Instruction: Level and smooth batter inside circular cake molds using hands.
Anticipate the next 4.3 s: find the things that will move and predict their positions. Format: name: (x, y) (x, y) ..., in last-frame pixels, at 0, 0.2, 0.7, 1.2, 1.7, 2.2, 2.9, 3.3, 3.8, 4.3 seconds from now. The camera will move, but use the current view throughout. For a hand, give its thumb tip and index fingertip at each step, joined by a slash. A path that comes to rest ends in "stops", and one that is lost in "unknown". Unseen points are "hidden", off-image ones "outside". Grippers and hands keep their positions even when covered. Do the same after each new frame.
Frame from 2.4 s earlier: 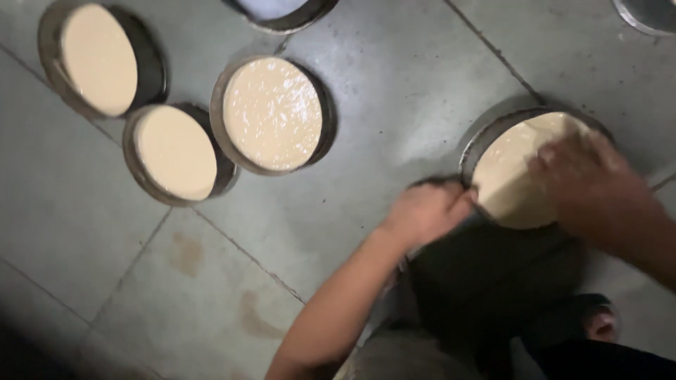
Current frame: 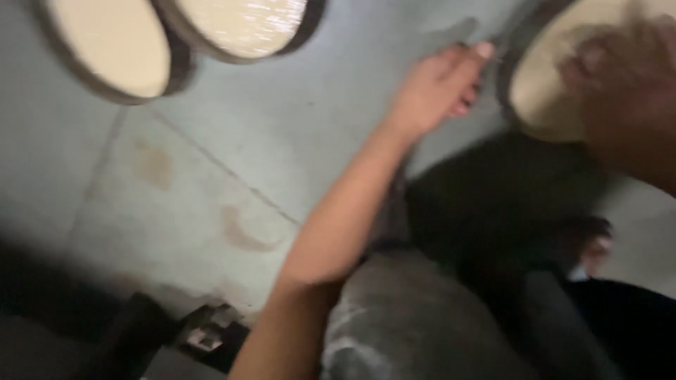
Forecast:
left hand: (486, 50)/(486, 67) (476, 51)/(468, 83) (448, 74)/(442, 101) (433, 58)/(432, 87) (434, 66)/(437, 93) (437, 69)/(440, 94) (440, 75)/(440, 98) (438, 77)/(439, 99) stops

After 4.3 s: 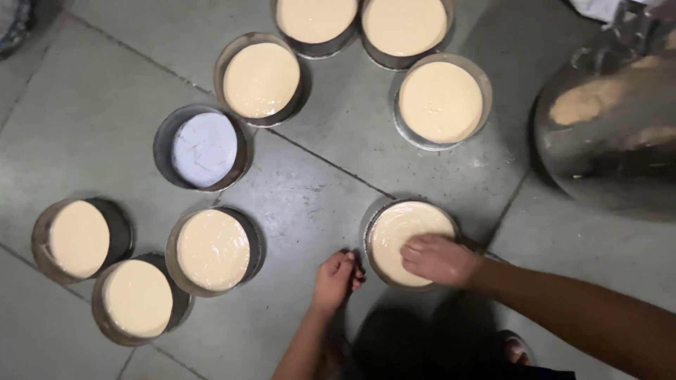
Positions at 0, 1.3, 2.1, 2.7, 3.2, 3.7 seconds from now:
right hand: (420, 267)/(413, 260) (414, 275)/(407, 268) (427, 218)/(427, 223) (437, 249)/(418, 239) (431, 251)/(424, 250) (438, 257)/(415, 245)

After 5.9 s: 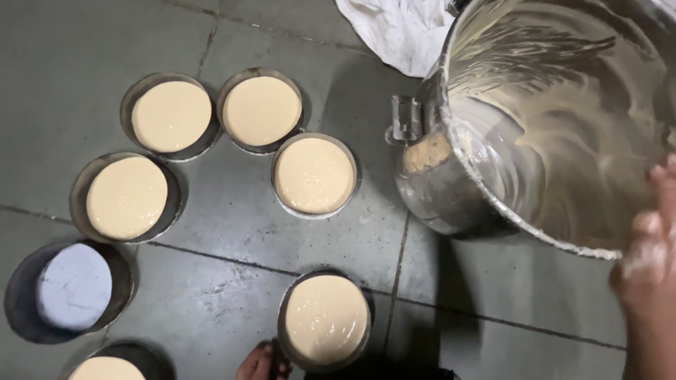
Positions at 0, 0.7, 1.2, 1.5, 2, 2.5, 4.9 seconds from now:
left hand: (269, 349)/(282, 353) (266, 342)/(275, 339) (268, 339)/(279, 347) (263, 345)/(272, 356) stops

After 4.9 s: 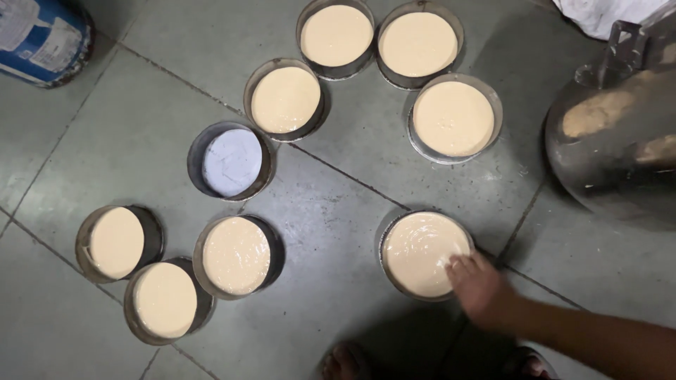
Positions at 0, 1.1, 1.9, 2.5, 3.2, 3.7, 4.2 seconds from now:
left hand: outside (344, 280)/(353, 283) stops
right hand: (458, 290)/(445, 263) (438, 262)/(448, 262) (444, 270)/(437, 272) (452, 277)/(425, 270) (441, 259)/(436, 267) (442, 275)/(441, 276) (446, 263)/(439, 262)

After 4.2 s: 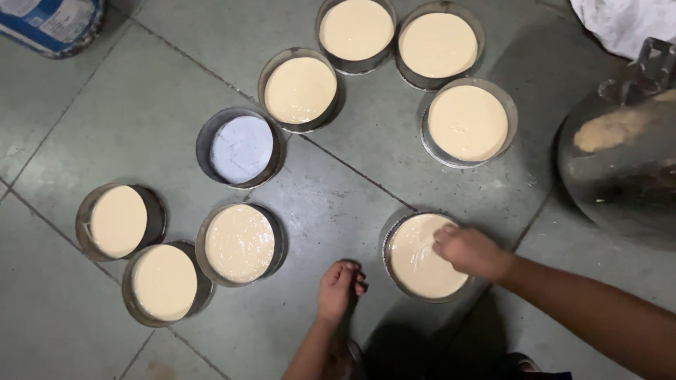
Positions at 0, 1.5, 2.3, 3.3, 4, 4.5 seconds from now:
right hand: (452, 254)/(445, 253) (453, 263)/(449, 258) (424, 245)/(419, 248) (453, 262)/(445, 257) (446, 263)/(438, 262) (458, 273)/(431, 258)

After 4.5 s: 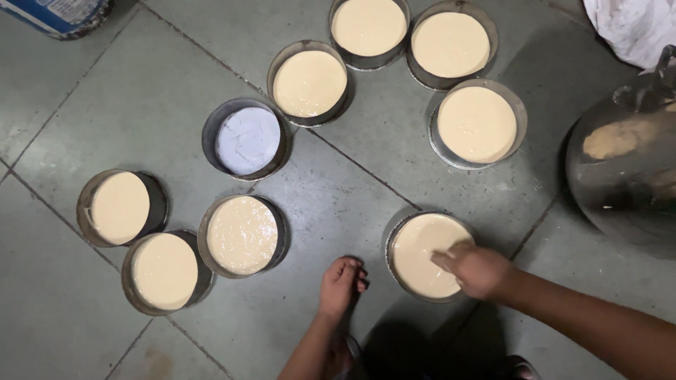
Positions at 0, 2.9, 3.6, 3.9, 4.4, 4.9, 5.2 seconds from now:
left hand: (352, 261)/(360, 266) (407, 290)/(384, 261) (357, 252)/(365, 253) stops

